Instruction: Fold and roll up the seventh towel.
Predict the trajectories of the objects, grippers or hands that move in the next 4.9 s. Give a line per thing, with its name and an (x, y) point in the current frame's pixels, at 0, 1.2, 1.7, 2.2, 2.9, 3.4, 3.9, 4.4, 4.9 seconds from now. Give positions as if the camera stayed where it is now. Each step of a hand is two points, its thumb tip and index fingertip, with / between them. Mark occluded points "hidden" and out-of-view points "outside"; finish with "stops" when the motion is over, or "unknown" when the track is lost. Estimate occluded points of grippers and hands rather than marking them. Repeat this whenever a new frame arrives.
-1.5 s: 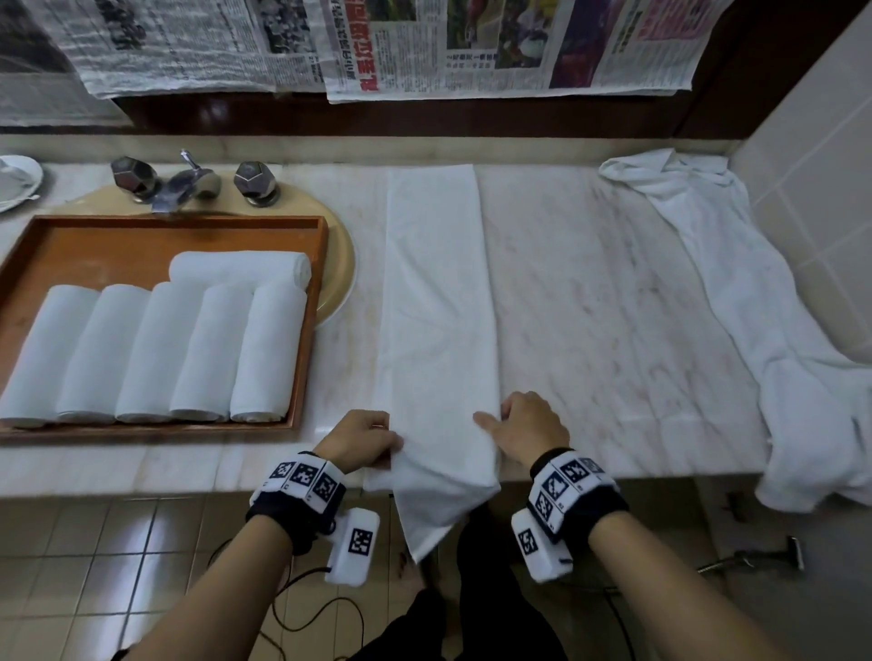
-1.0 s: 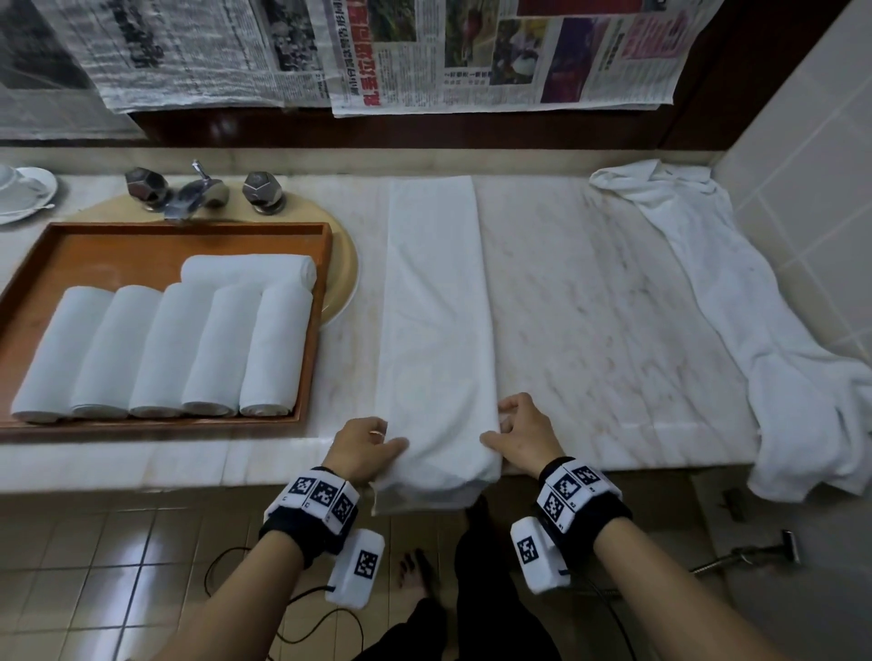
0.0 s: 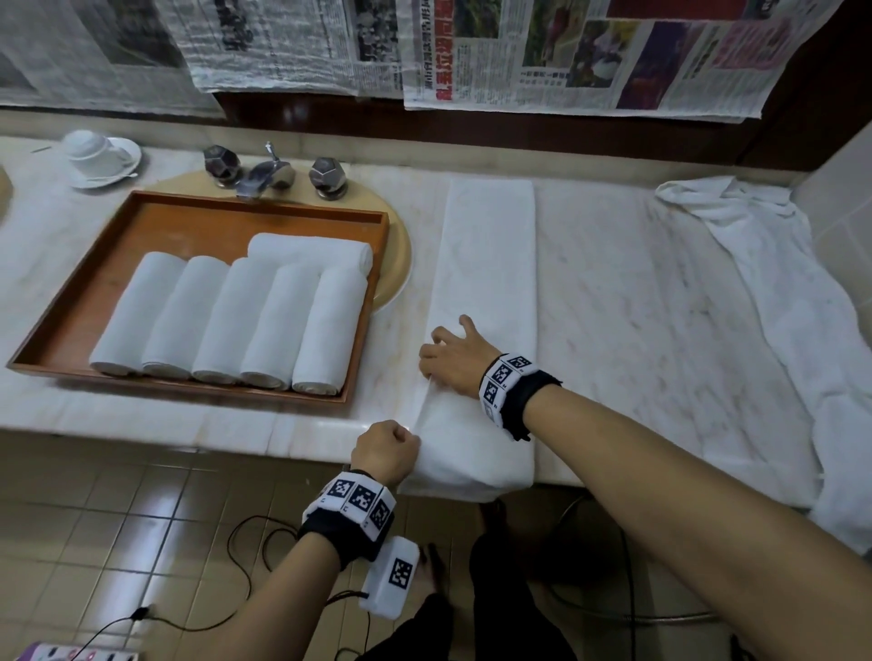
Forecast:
white hand towel: (488, 311) (488, 294) (488, 286) (494, 284) (491, 334) (483, 309) (498, 299) (499, 323) (497, 337)
left hand: (411, 435)/(413, 445) (425, 391)/(422, 399) (430, 368)/(421, 372) (429, 344)/(427, 353) (490, 254)/(472, 236) (460, 241)/(441, 223) (483, 246)/(481, 221) (501, 266)/(502, 238) (445, 324)/(436, 296)
right hand: (442, 362)/(429, 367) (430, 323)/(421, 330) (441, 310)/(430, 318) (447, 306)/(433, 304) (506, 291)/(516, 259) (518, 291)/(527, 271) (521, 245)/(537, 221) (517, 279)/(521, 248) (547, 337)/(565, 310)

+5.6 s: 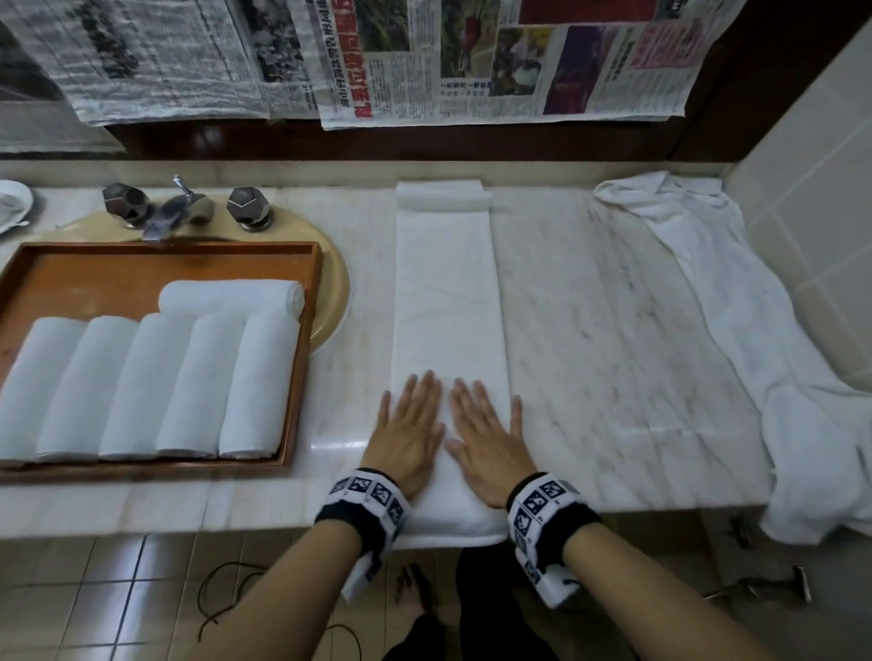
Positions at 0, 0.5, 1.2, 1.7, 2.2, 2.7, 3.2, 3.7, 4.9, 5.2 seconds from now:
white hand towel: (448, 352) (448, 360) (448, 337) (448, 341) (443, 349) (453, 336) (452, 330) (444, 338) (449, 315) (452, 325)
left hand: (432, 420)/(424, 379) (424, 423)/(418, 382) (386, 403)/(369, 366) (412, 426)/(405, 384) (402, 419)/(393, 401) (393, 428)/(386, 411) (386, 419)/(381, 422) (440, 386)/(435, 346) (439, 352)/(439, 314) (398, 405)/(384, 368)
right hand: (456, 432)/(464, 389) (476, 428)/(489, 384) (508, 405)/(532, 368) (496, 438)/(502, 391) (458, 412)/(440, 389) (396, 374)/(392, 381) (390, 363)/(386, 377) (461, 394)/(477, 356) (461, 371)/(467, 331) (504, 401)/(520, 361)

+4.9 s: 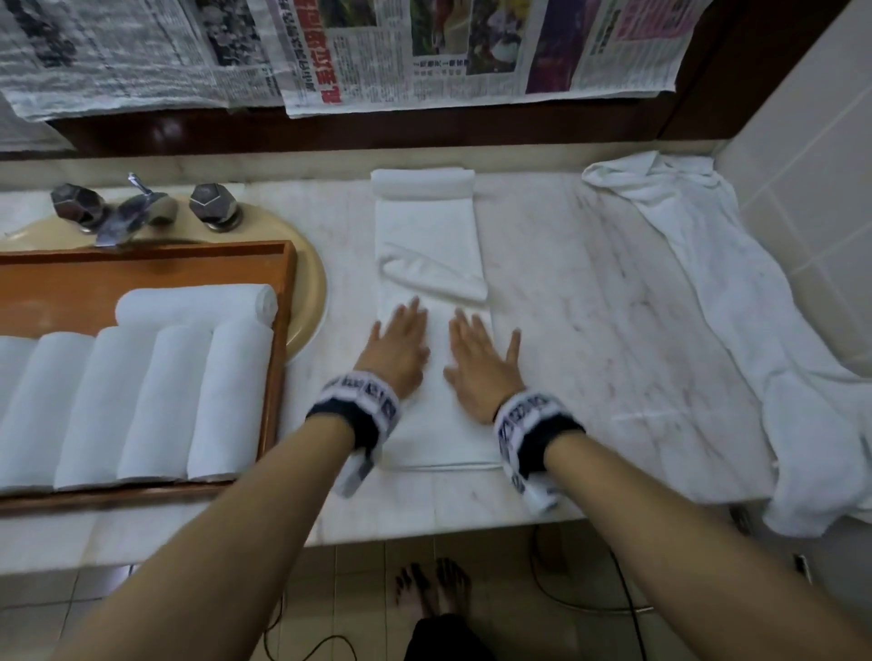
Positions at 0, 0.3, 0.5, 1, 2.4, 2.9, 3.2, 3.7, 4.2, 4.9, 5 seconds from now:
white hand towel: (433, 313) (437, 324) (440, 329) stops
left hand: (424, 353)/(423, 312) (382, 413)/(367, 373) (433, 436)/(429, 391) (384, 439)/(399, 431) (392, 448)/(389, 449) (389, 445)/(398, 448) (409, 462)/(390, 473) (404, 446)/(397, 442) (396, 449)/(400, 441) (419, 458)/(406, 448) (415, 450)/(406, 439)
right hand: (448, 373)/(453, 329) (495, 402)/(510, 359) (457, 446)/(459, 395) (470, 449)/(459, 405) (512, 438)/(499, 445) (506, 439)/(496, 445) (482, 456)/(490, 453) (489, 438)/(485, 433) (499, 441)/(492, 437) (474, 466)/(480, 457) (484, 468)/(485, 459)

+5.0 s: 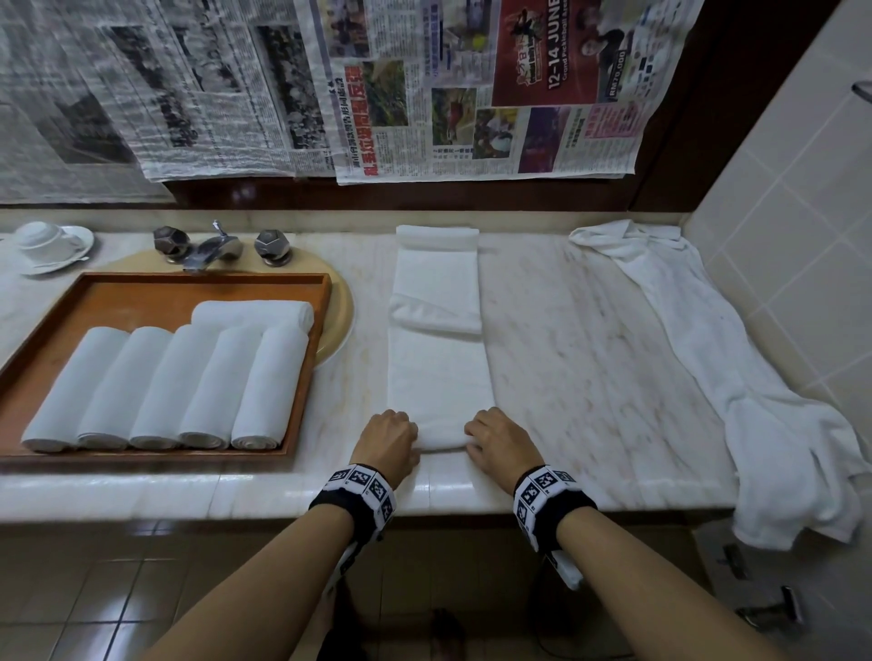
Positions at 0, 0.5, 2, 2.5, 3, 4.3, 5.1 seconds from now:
left hand: (416, 442)/(409, 435) (414, 440)/(411, 432) (418, 427)/(425, 425) (427, 437)/(428, 429) (427, 426)/(433, 422) (435, 451)/(444, 441) (428, 417)/(440, 416)
right hand: (474, 463)/(475, 454) (473, 442)/(476, 437) (467, 427)/(461, 427) (465, 436)/(456, 428) (461, 439)/(457, 433) (472, 438)/(451, 426) (471, 438)/(457, 418)

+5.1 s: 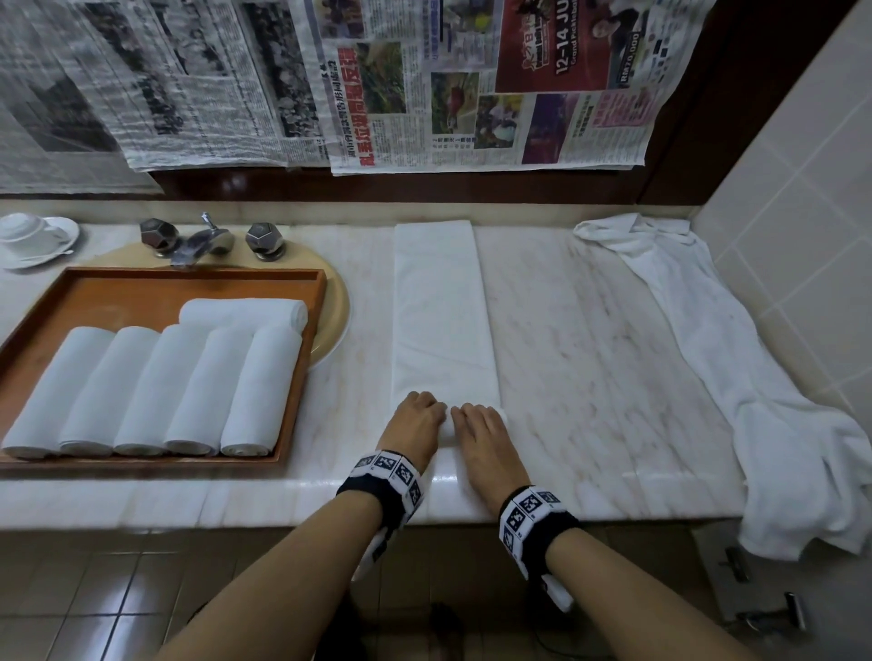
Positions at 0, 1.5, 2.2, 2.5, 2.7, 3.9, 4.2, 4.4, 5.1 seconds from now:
white hand towel: (443, 338) (443, 355) (443, 359) (445, 354) (444, 367) (436, 383) (436, 378) (438, 383) (437, 394)
left hand: (425, 421)/(438, 420) (431, 451)/(449, 431) (427, 449)/(448, 424) (431, 443)/(446, 415) (435, 458)/(450, 432) (434, 461)/(447, 431) (432, 428)/(444, 408) (422, 460)/(437, 418) (414, 461)/(432, 419)
right hand: (470, 444)/(456, 423) (475, 431)/(459, 415) (469, 437)/(459, 418) (466, 421)/(452, 412) (465, 430)/(453, 420) (459, 453)/(449, 424) (469, 452)/(452, 420) (462, 428)/(445, 406) (455, 418)/(449, 404)

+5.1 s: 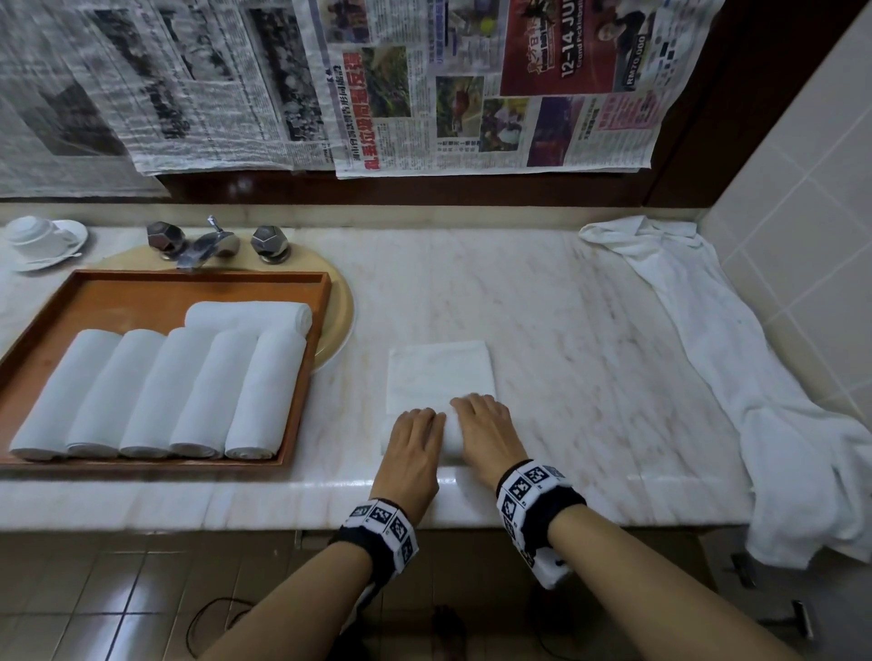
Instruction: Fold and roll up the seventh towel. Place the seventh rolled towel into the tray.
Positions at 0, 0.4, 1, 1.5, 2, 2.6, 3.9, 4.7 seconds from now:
white hand towel: (441, 398) (447, 396) (446, 406) (448, 422) (449, 416) (445, 406) (150, 314) (172, 319)
left hand: (418, 465)/(436, 423) (421, 452)/(436, 412) (422, 438)/(437, 402) (426, 466)/(432, 407) (435, 443)/(434, 379) (419, 420)/(427, 394) (128, 326)/(140, 309) (144, 325)/(173, 314)
right hand: (459, 423)/(453, 408) (461, 411)/(447, 399) (476, 428)/(456, 408) (466, 419)/(454, 396) (457, 447)/(461, 380) (437, 440)/(454, 403) (219, 341)/(248, 300) (219, 341)/(248, 302)

